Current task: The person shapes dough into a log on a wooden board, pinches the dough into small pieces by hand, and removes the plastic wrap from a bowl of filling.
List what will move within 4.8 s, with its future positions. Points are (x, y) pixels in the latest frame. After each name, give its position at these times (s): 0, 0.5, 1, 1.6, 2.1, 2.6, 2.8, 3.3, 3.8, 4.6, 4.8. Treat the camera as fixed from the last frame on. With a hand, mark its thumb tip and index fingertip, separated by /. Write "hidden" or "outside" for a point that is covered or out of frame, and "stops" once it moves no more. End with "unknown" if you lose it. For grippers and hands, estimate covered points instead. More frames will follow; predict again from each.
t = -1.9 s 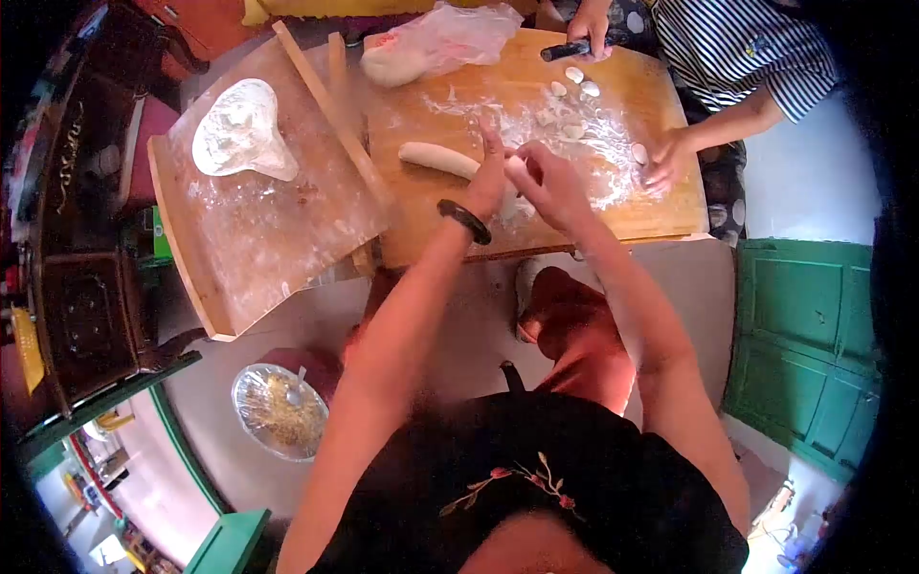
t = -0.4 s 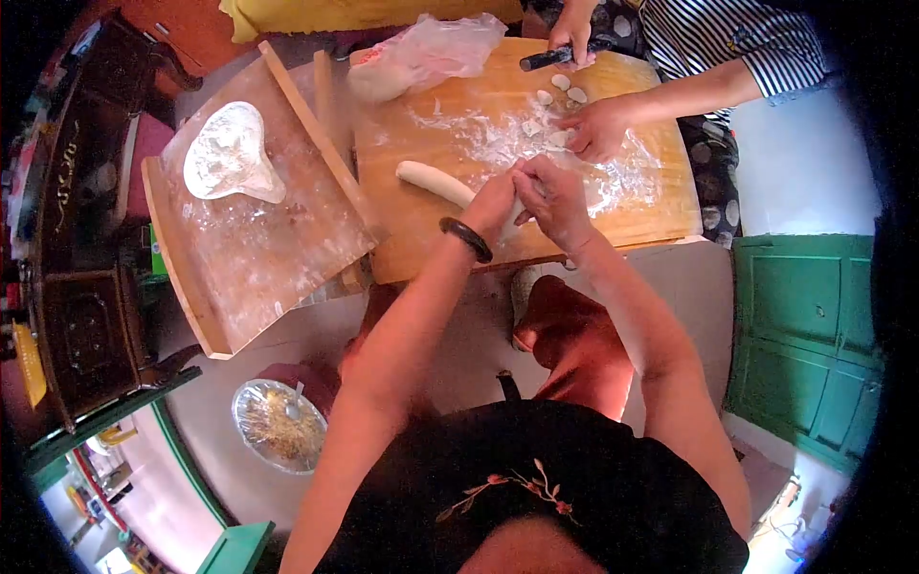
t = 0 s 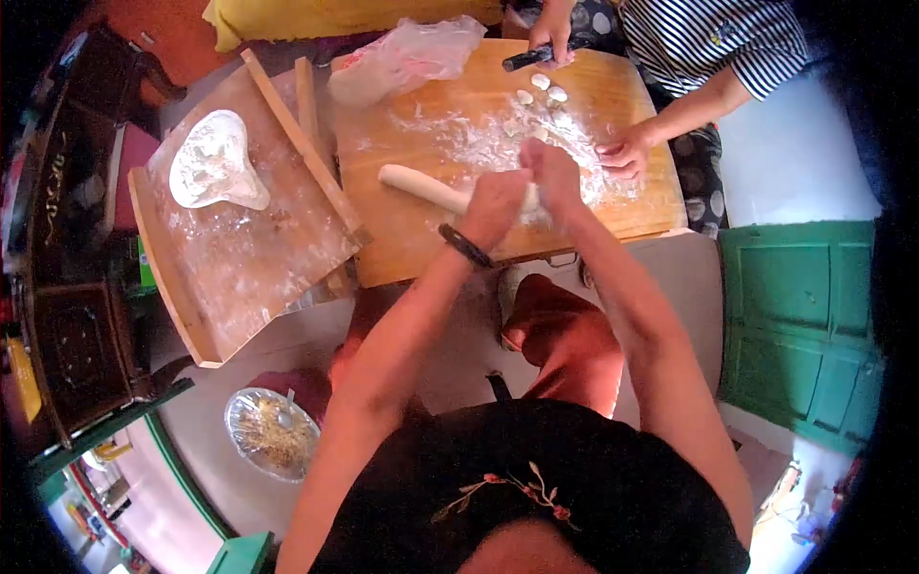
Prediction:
log of white dough: (438, 192) (431, 180) (429, 188) (428, 187) (433, 174) (436, 184) (436, 185) (438, 178) (430, 179) (434, 182) (437, 182)
left hand: (525, 171)/(514, 189) (471, 148)/(503, 165) (489, 167)/(505, 211) (501, 172)/(505, 201) (473, 154)/(499, 174) (477, 157)/(505, 187) (499, 174)/(515, 207) (518, 180)/(507, 196) (458, 145)/(490, 181) (496, 176)/(497, 198) (501, 168)/(505, 185)
right hand: (525, 148)/(530, 159) (534, 157)/(531, 148) (494, 197)/(492, 195) (497, 167)/(504, 186) (543, 124)/(552, 107) (485, 196)/(487, 186) (491, 188)/(495, 189) (527, 129)/(534, 137) (508, 167)/(505, 152) (494, 163)/(502, 180) (521, 136)/(530, 137)

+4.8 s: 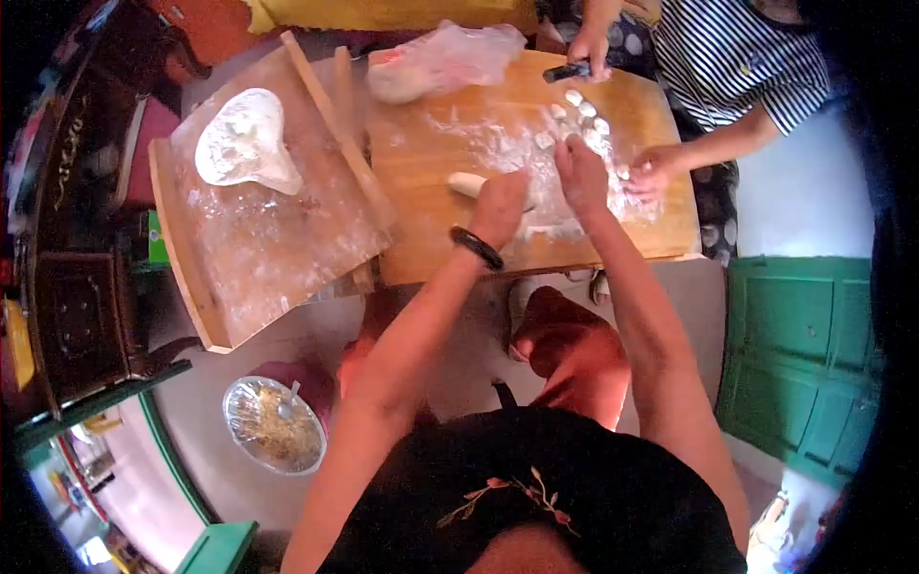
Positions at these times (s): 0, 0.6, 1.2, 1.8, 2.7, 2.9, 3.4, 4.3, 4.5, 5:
log of white dough: (472, 187) (483, 183) (494, 192) (510, 197) (509, 190) (546, 196) (501, 200) (597, 226) (520, 194) (516, 234)
left hand: (539, 179)/(538, 196) (498, 150)/(535, 194) (517, 174)/(537, 212) (489, 153)/(522, 177) (524, 183)/(522, 199) (550, 187)/(546, 196) (479, 143)/(492, 154) (597, 210)/(592, 211) (505, 145)/(518, 143) (504, 149)/(525, 168)
right hand: (556, 149)/(563, 151) (521, 209)/(524, 196) (526, 190)/(528, 200) (564, 143)/(577, 118) (524, 173)/(530, 187) (541, 160)/(546, 160) (499, 202)/(496, 184) (574, 168)/(579, 178) (595, 140)/(605, 124) (516, 213)/(518, 195)

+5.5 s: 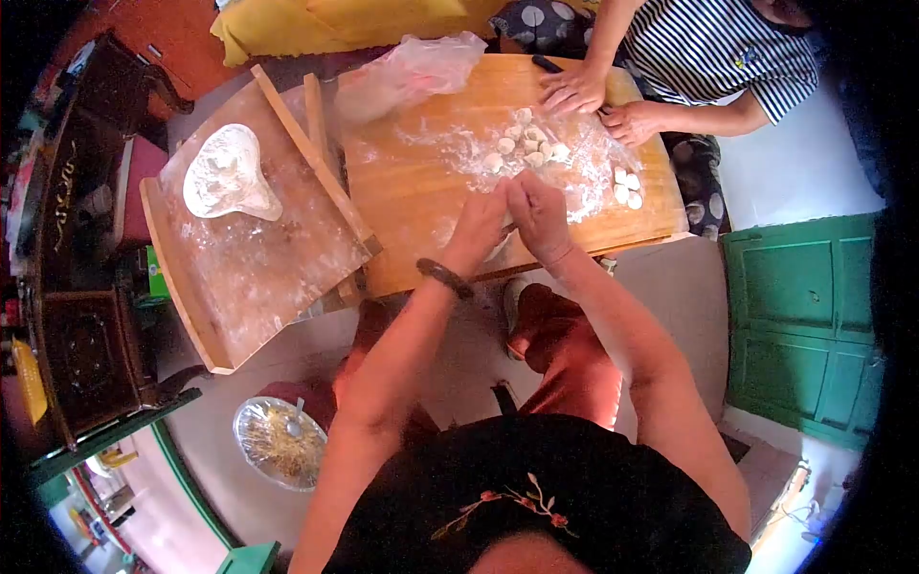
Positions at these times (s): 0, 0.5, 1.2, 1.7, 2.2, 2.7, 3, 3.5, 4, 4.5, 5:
log of white dough: (504, 230) (490, 199) (487, 217) (495, 234) (486, 242) (455, 179) (446, 180) (455, 184) (457, 190) (444, 196) (444, 192)
bunch of small dough pieces: (527, 143) (527, 143) (527, 143) (527, 143) (527, 143) (527, 143) (528, 151) (524, 144) (526, 135) (547, 145) (552, 150)
left hand: (500, 180)/(515, 212) (481, 160)/(481, 146) (456, 146)/(464, 140) (480, 160)/(500, 200) (485, 158)/(507, 193) (442, 149)/(460, 141) (435, 150)/(442, 132) (445, 157)/(459, 149) (450, 163)/(462, 158) (436, 165)/(449, 161) (433, 166)/(446, 161)
right hand: (509, 187)/(514, 195) (582, 153)/(585, 135) (486, 199)/(484, 170) (491, 182)/(497, 182) (491, 166)/(495, 171) (489, 128)/(497, 110) (482, 146)/(495, 121) (501, 169)/(521, 130) (519, 154)/(535, 118) (495, 138)/(501, 112) (485, 134)/(490, 113)

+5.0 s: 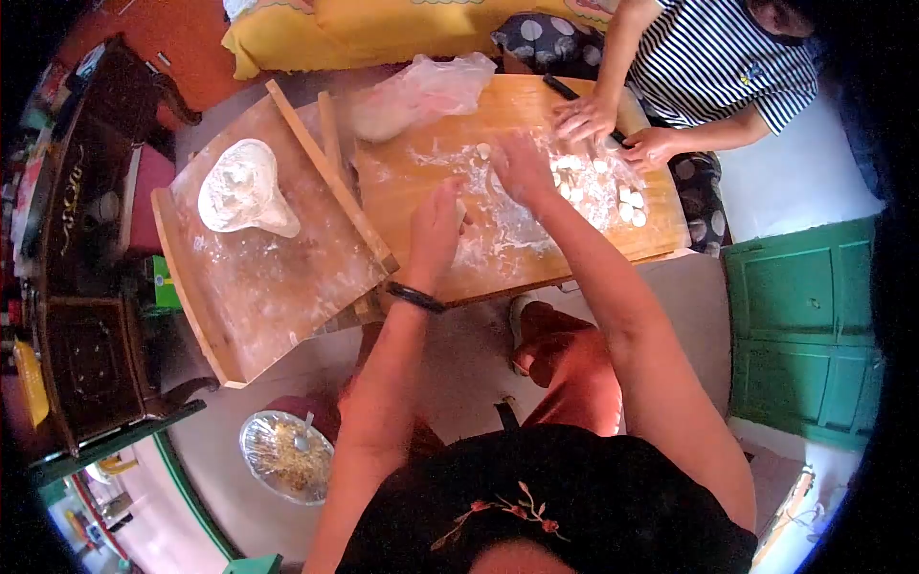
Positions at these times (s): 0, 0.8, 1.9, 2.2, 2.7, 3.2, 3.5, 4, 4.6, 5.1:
log of white dough: (459, 212) hidden (461, 219) (474, 216) (481, 216) (481, 215) (477, 219) (482, 225) stops
bunch of small dough pieces: (563, 172) (552, 187) (552, 187) (552, 187) (552, 187) (563, 174) (571, 189) (567, 175) (574, 163) (575, 161)
left hand: (450, 187)/(460, 182) (474, 231)/(466, 208) (472, 218)/(462, 205) (489, 214)/(479, 204) (495, 213)/(485, 202) (496, 214)/(487, 203) (489, 216)/(479, 205) (495, 222)/(487, 210) stops
right hand: (496, 156)/(501, 135) (231, 202)/(226, 196) (585, 112)/(577, 114) (601, 158)/(594, 157) (559, 148)/(547, 144) (478, 164)/(476, 140) (527, 166)/(529, 138) (524, 160)/(529, 131) (558, 163)/(561, 130) (531, 149)/(538, 127)

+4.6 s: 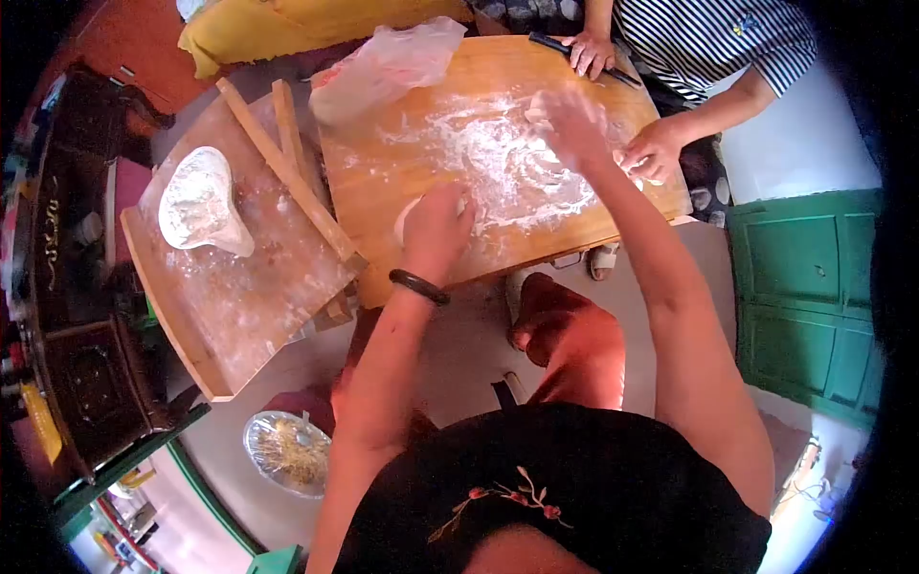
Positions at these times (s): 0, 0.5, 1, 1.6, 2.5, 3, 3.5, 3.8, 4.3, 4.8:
log of white dough: (457, 208) (459, 209) (464, 207) (453, 190) (442, 170) (444, 175) (471, 163) (440, 184) (485, 158) (483, 167)
bunch of small dough pieces: (560, 129) (561, 127) (571, 130) (540, 133) stops
left hand: (473, 204)/(463, 192) (474, 208)/(463, 196) (498, 201)/(471, 166) (375, 138)/(443, 119) (411, 132)/(438, 158) (403, 127)/(424, 151) (490, 145)/(490, 129) (356, 135)/(362, 106) (433, 140)/(433, 106) (465, 154)/(473, 139)
right hand: (542, 129)/(543, 94) (511, 116)/(518, 92) (520, 125)/(520, 103) (455, 230)/(448, 196) (475, 200)/(468, 183) (484, 207)/(479, 193) (487, 121)/(465, 104) (460, 170)/(433, 135) (495, 115)/(455, 98) (509, 111)/(490, 95)

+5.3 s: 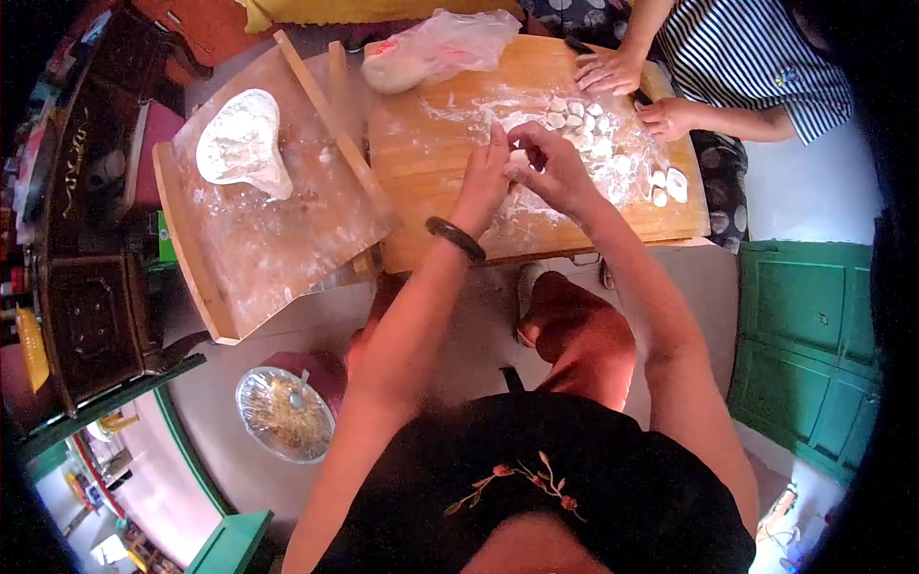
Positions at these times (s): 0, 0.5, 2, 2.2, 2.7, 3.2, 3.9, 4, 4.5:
log of white dough: (517, 164) (515, 193) (507, 174) (512, 179) (513, 194) (535, 181) (509, 180) (510, 180) (513, 199)
left hand: (500, 125)/(525, 168) (511, 141)/(528, 165) (499, 133)/(492, 116) (497, 130)/(483, 105) (502, 123)/(535, 151) (529, 155)/(529, 181) (483, 125)/(504, 134) (485, 124)/(503, 130) (498, 128)/(529, 147)
right hand: (508, 167)/(514, 149) (508, 155)/(515, 154) (569, 109)/(566, 98) (576, 104)/(579, 93) (512, 164)/(521, 159) (530, 140)/(537, 153) (568, 99)/(568, 102) (579, 100)/(575, 100) (512, 165)/(520, 160)

